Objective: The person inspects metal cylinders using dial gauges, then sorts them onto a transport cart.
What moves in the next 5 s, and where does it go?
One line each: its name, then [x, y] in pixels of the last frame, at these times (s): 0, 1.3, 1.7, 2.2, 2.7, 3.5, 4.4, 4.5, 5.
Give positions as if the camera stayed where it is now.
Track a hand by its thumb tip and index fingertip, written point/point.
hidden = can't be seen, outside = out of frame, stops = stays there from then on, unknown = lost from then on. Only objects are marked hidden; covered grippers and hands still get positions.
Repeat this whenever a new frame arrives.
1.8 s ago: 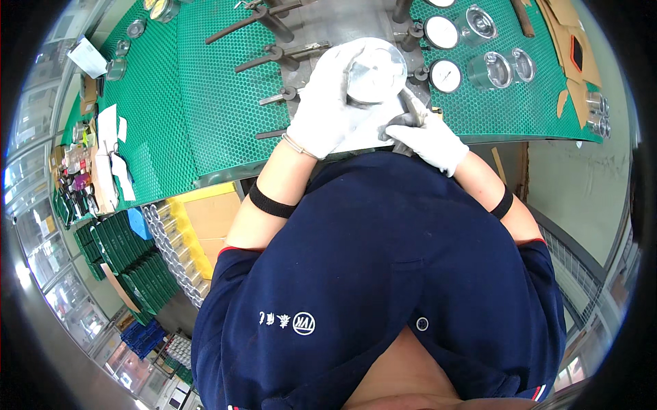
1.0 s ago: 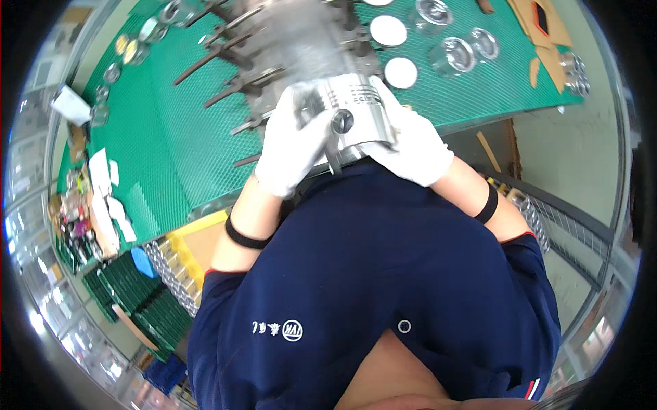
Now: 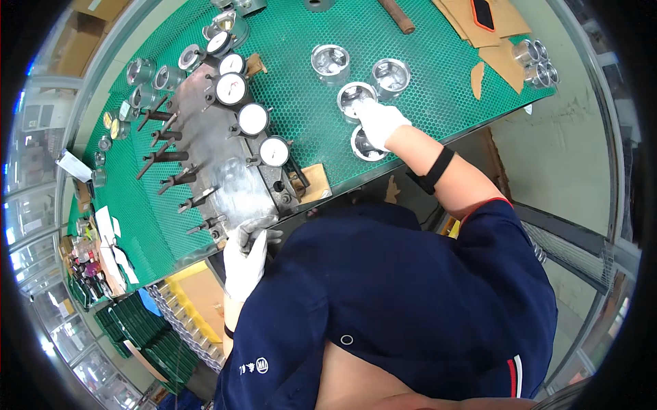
silver metal piston: [368, 143] [434, 313] [440, 301] [446, 309] [497, 251] [448, 72] stops
silver metal piston: [356, 100] [451, 310] [456, 297] [464, 300] stops
silver metal piston: [331, 64] [331, 64] [331, 64] [331, 64] [329, 68] [350, 68] [347, 76] [347, 71] [399, 78]
silver metal piston: [390, 78] [390, 78] [390, 78] [390, 78] [390, 78] [388, 89] [382, 98] [381, 96] [426, 114]
brown cardboard sheet: [500, 12] [500, 12] [500, 12] [500, 12] [500, 12] [500, 12] outside outside [576, 166]
white work glove: [246, 261] [422, 305] [443, 322] [413, 268] [327, 79] [354, 82] [353, 89] [354, 86] [406, 97]
white work glove: [380, 121] [438, 318] [440, 306] [445, 318] [502, 264] [462, 72] [525, 12] [542, 31] [562, 263]
left hand: [263, 233]/[265, 219] [436, 296]/[436, 293] [448, 309]/[447, 304] [435, 263]/[424, 249] [353, 70]/[331, 69] [388, 86]/[361, 68] [379, 88]/[353, 69] [378, 84]/[355, 64] [426, 102]/[415, 83]
right hand: [364, 115]/[361, 109] [441, 312]/[445, 309] [443, 301]/[447, 297] [443, 308]/[453, 301] [497, 250]/[500, 239] [445, 71]/[439, 63] outside [533, 6]/[531, 8] [569, 234]/[575, 226]

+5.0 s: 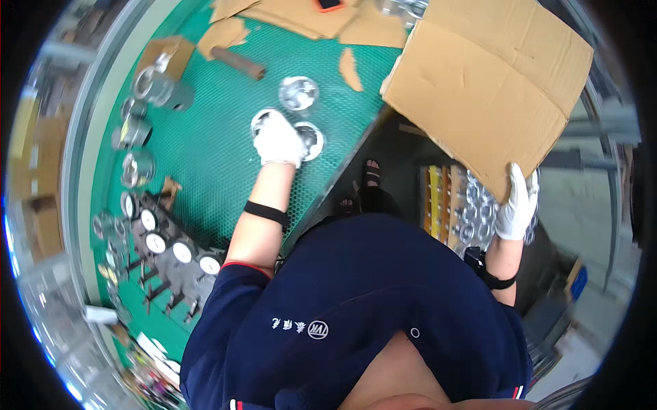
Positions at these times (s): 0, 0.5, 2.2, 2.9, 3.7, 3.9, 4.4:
silver metal piston: [298, 94] [278, 87] [498, 274] [499, 265] stops
silver metal piston: [267, 125] hidden [492, 257] [495, 262] stops
silver metal piston: [306, 141] [271, 120] [485, 278] stops
brown cardboard sheet: [488, 82] [533, 322] [482, 268] stops
white work glove: [279, 141] [259, 103] [490, 269] [497, 270] [505, 383] [443, 276] [448, 257]
white work glove: [516, 205] [485, 370] [438, 325] [418, 330] [376, 342] [379, 351] [362, 368]
left hand: [298, 132]/[280, 122] [272, 102]/[277, 74] [491, 273]/[491, 270] [491, 279]/[507, 272] [495, 390]/[501, 386] [448, 289]/[457, 276] [448, 267]/[461, 258]
right hand: [510, 170]/[516, 154] [505, 359]/[506, 358] [444, 313]/[440, 313] [423, 321]/[419, 321] [381, 334]/[379, 332] [382, 343]/[381, 341] [366, 358]/[365, 357]

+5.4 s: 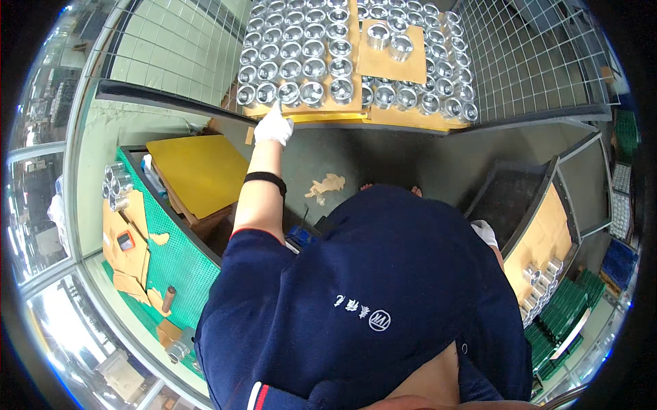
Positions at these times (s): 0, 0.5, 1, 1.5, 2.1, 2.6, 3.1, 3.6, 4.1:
white work glove: [273, 126] [248, 121] [321, 141] [471, 246] [521, 263] [494, 247] [509, 288] [494, 280] [489, 275]
white work glove: [485, 233] [489, 240] [486, 228] [528, 253] [532, 291] [508, 285] [504, 306] [476, 299] [472, 295]
left hand: [288, 121]/[276, 99] [264, 109]/[251, 93] [352, 134]/[349, 127] [506, 285]/[528, 259] [509, 297]/[523, 263] [484, 257]/[475, 251] [496, 301]/[497, 289] [495, 294]/[501, 280] [487, 285]/[495, 275]
right hand: [471, 225]/[473, 223] [473, 233]/[474, 232] [473, 215]/[473, 212] [532, 224]/[518, 222] [534, 273]/[525, 259] [493, 280]/[490, 263] [481, 312]/[519, 264] [472, 287]/[469, 273] [472, 289]/[468, 277]

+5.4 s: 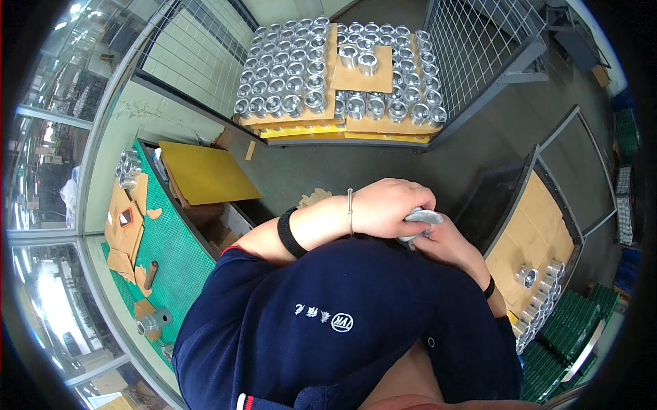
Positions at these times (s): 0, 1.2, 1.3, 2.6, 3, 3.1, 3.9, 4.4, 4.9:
white work glove: [423, 218] [512, 240] [515, 242] [514, 272] [506, 281] [506, 281] [504, 276] [502, 272] [500, 269]
white work glove: [408, 240] [487, 261] [490, 264] [491, 291] [481, 300] [481, 300] [479, 296] [478, 293] [477, 290]
left hand: [423, 229]/[428, 211] [385, 216]/[405, 207] [388, 218]/[408, 209] [422, 221]/[438, 200] [416, 215]/[431, 186] [413, 216]/[428, 185] [381, 209]/[384, 173] [362, 209]/[361, 174] [337, 204]/[329, 171]
right hand: [409, 239]/[403, 227] [490, 246]/[495, 224] [494, 248]/[498, 227] [495, 272]/[502, 253] [487, 281]/[494, 262] [486, 281]/[494, 262] [485, 276]/[492, 257] [484, 274]/[489, 254] [482, 271]/[486, 251]

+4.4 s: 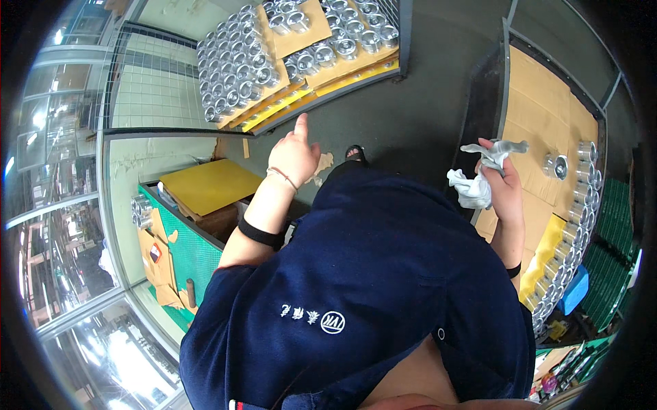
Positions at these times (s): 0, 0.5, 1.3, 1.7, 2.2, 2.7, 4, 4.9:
white work glove: [496, 152] [492, 149] [490, 142] [504, 137] [543, 146] [531, 181] [513, 210] [513, 210]
white work glove: [470, 190] [469, 187] [468, 179] [479, 167] [511, 154] [509, 183] [497, 205] [497, 205]
left hand: [316, 147]/[300, 115] [295, 153]/[276, 127] [291, 188]/[287, 177] [333, 112]/[331, 104] [502, 18]/[499, 15] outside outside [560, 1]/[561, 6]
right hand: [484, 168]/[481, 141] [481, 165]/[476, 139] [482, 156]/[479, 131] [499, 140]/[498, 119] [540, 128]/[544, 118] [539, 174]/[541, 181] [567, 66]/[571, 80] outside

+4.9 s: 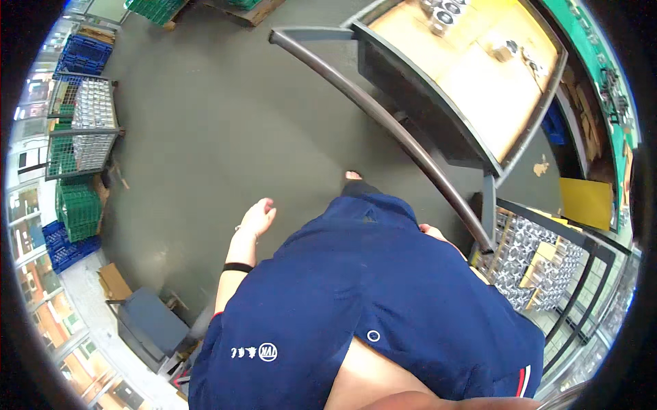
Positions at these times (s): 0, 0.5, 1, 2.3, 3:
left hand: [274, 208]/[269, 201] [188, 158]/[189, 161] [196, 34]/[198, 35] outside outside
right hand: [415, 234]/[416, 230] [372, 175]/[374, 178] [290, 83]/[295, 86] outside outside

